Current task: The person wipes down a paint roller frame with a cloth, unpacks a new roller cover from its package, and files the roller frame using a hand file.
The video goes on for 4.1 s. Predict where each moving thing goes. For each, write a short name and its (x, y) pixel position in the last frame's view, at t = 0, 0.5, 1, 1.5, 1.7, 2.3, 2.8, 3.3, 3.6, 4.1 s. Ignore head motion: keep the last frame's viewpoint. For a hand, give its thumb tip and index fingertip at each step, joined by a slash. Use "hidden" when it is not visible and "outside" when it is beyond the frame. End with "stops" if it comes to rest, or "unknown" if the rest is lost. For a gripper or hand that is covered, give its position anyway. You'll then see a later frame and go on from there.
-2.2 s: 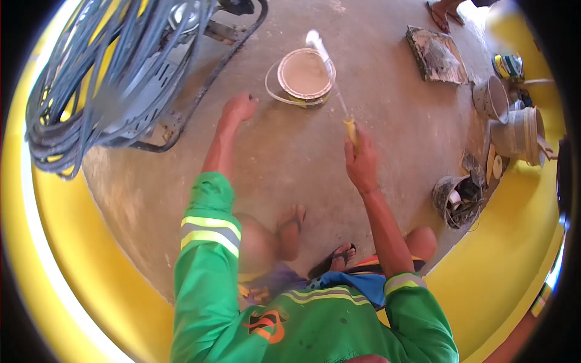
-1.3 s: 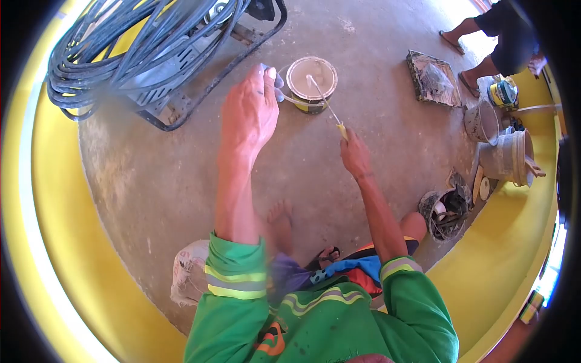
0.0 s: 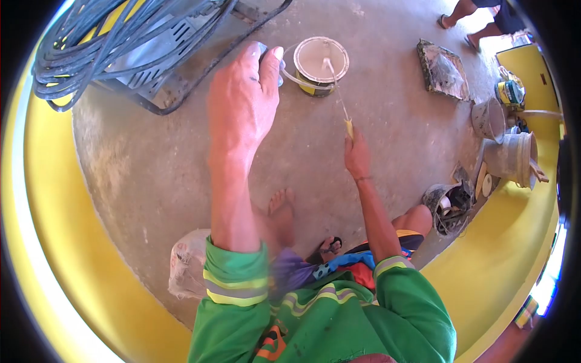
paint roller frame with yellow handle: (341, 100) (337, 100) (335, 99) (337, 100) (347, 86) (351, 84) (346, 89) (344, 94) (339, 100) (337, 98)
small gray cloth: (271, 60) (265, 54) (267, 55) (275, 58) (260, 42) (268, 46) (268, 50) (274, 61) (273, 65) (269, 68)
left hand: (277, 52)/(266, 68) (276, 50)/(267, 59) (268, 49)/(266, 60) (277, 47)/(269, 59) (272, 46)/(263, 51) (282, 51)/(270, 52) (279, 54)/(271, 57) (269, 57)/(270, 62) (267, 58)/(267, 64) (262, 57)/(265, 68)
right hand: (346, 137)/(354, 127) (346, 134)/(352, 122) (343, 136)/(350, 124) (347, 135)/(353, 123) (351, 128)/(360, 112) (352, 127)/(363, 109) (351, 128)/(360, 111) (349, 129)/(356, 115) stops

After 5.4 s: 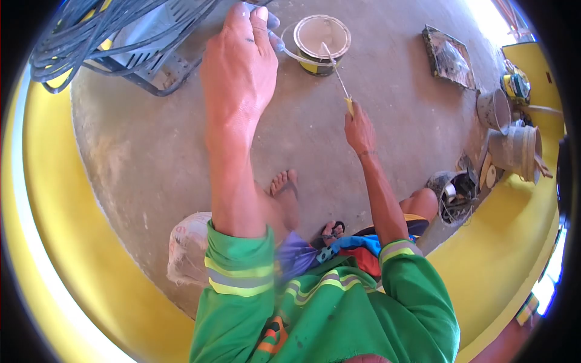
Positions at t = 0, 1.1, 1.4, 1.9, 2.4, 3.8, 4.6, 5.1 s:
paint roller frame with yellow handle: (340, 78) (343, 77) (352, 80) (429, 131) (507, 82) (436, 53) (477, 31) (484, 41)
small gray cloth: (271, 27) (283, 28) (292, 35) hidden hidden hidden (280, 13) (277, 11)
left hand: (265, 11)/(267, 31) (276, 5)/(271, 27) (284, 17)/(281, 28) (283, 41)/(278, 39) (293, 41)/(303, 37) (291, 42)/(300, 35) (275, 3)/(276, 13) (279, 2)/(274, 8)
right hand: (348, 117)/(354, 106) (351, 112)/(357, 101) (356, 112)/(363, 105) (403, 162)/(406, 158) (493, 107)/(494, 108) (455, 90)/(462, 89) (486, 72)/(489, 76) (485, 75)/(487, 79)

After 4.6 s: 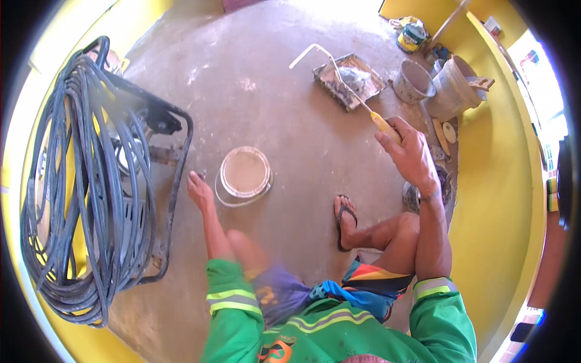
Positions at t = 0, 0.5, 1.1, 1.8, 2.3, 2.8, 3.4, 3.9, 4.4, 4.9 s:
paint roller frame with yellow handle: (352, 93) (363, 90) (346, 140) (361, 105) (364, 82) (341, 90) (339, 99) (333, 124) (304, 113) (425, 145)
small gray cloth: (201, 175) (198, 173) (198, 172) (210, 162) (202, 171) hidden hidden (194, 198) hidden hidden
open yellow and black paint can with white handle: (245, 173) (245, 173) (245, 173) (245, 173) (245, 173) (245, 173) (246, 171) (226, 192) (203, 226) (218, 152)
left hand: (192, 171)/(198, 175) (194, 168)/(194, 170) (192, 168)/(194, 167) (210, 158)/(208, 160) (195, 170)/(201, 172) (213, 187)/(207, 188) (223, 173)/(213, 168) (187, 186)/(184, 180) (175, 232)/(170, 231) (356, 184)/(332, 193)
right hand: (381, 135)/(386, 128) (382, 129)/(387, 121) (370, 160)/(372, 154) (381, 139)/(385, 131) (377, 117)/(376, 120) (359, 126)/(360, 126) (364, 133)/(367, 122) (356, 147)/(359, 143) (330, 130)/(332, 131) (434, 171)/(437, 171)

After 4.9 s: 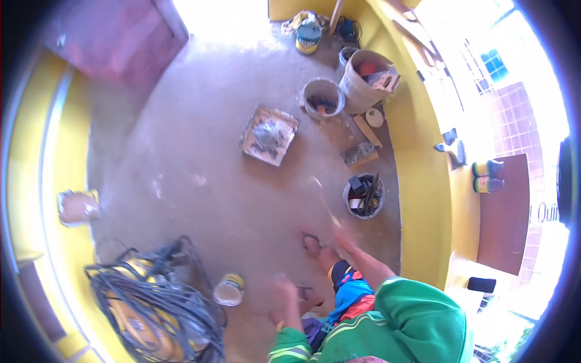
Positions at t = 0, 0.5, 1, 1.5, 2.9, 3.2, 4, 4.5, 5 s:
paint roller frame with yellow handle: (327, 207) (361, 184) (313, 127) (287, 64) outside outside outside outside outside
left hand: (283, 273)/(277, 275) (189, 231)/(200, 233) (128, 167)/(134, 175) (161, 27)/(162, 32) outside outside outside outside outside
right hand: (334, 227)/(341, 220) (362, 213)/(364, 211) (300, 154)/(307, 159) (273, 76)/(281, 83) outside outside outside outside outside

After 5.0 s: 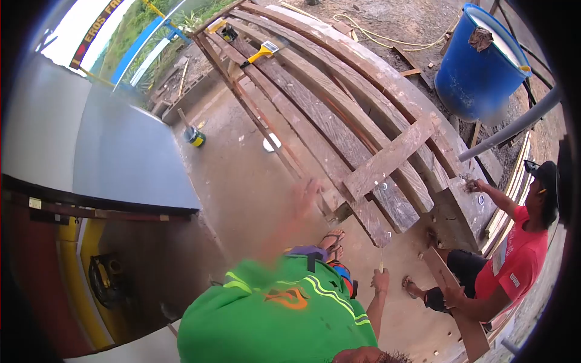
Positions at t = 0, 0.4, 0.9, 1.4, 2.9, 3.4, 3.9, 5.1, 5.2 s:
paint roller frame with yellow handle: (380, 264) (375, 273) (329, 233) (280, 190) (196, 148) (205, 154) (190, 133) (193, 65) (191, 56)
small gray cloth: hidden hidden hidden hidden (191, 70) (200, 28) hidden hidden hidden
white roller cover in yellow package: (216, 26) (216, 26) (216, 26) (216, 26) (216, 26) (216, 26) (215, 24) (210, 15) (210, 14)
left hand: (317, 183)/(317, 191) (241, 260)/(242, 262) (188, 214)/(188, 216) (182, 209)/(186, 211) (192, 65)/(193, 68) (201, 27)/(202, 28) (212, 23)/(213, 15) (204, 10)/(206, 14) (203, 10)/(204, 13)
right hand: (377, 272)/(379, 272) (369, 289)/(369, 292) (307, 250)/(310, 253) (277, 200)/(280, 201) (185, 152)/(184, 157) (198, 154)/(195, 155) (185, 134)/(182, 134) (179, 73)/(181, 74) (177, 64)/(179, 65)

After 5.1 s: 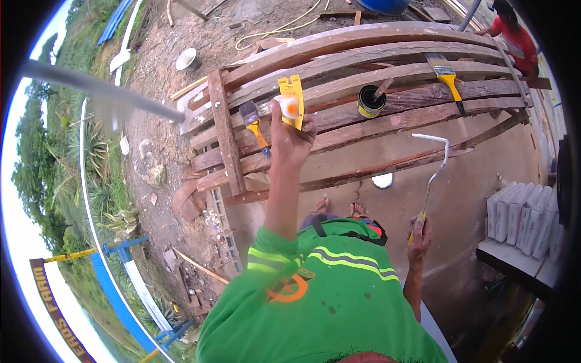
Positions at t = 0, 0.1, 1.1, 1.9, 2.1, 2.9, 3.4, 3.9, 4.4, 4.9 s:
paint roller frame with yellow handle: (430, 184) (425, 178) (375, 149) (368, 152) (369, 152) (410, 158) (434, 151) (425, 149) (432, 194) (457, 239)
white roller cover in yellow package: (290, 102) (292, 100) (315, 84) (315, 86) (314, 86) (307, 95) (311, 101) (305, 111) (344, 133) (406, 156)
left hand: (268, 102)/(294, 102) (270, 101)/(297, 100) (290, 87)/(327, 86) (293, 89)/(325, 88) (292, 90)/(324, 88) (302, 92)/(323, 90) (321, 120)/(303, 99) (305, 121)/(295, 108) (338, 138)/(334, 124) (411, 163)/(407, 146)
right hand: (418, 223)/(412, 222) (413, 220)/(409, 218) (388, 196)/(395, 187) (387, 200)/(395, 189) (387, 199)/(395, 189) (405, 198)/(409, 191) (416, 196)/(415, 190) (409, 196)/(408, 190) (402, 231)/(404, 225) (426, 265)/(426, 263)

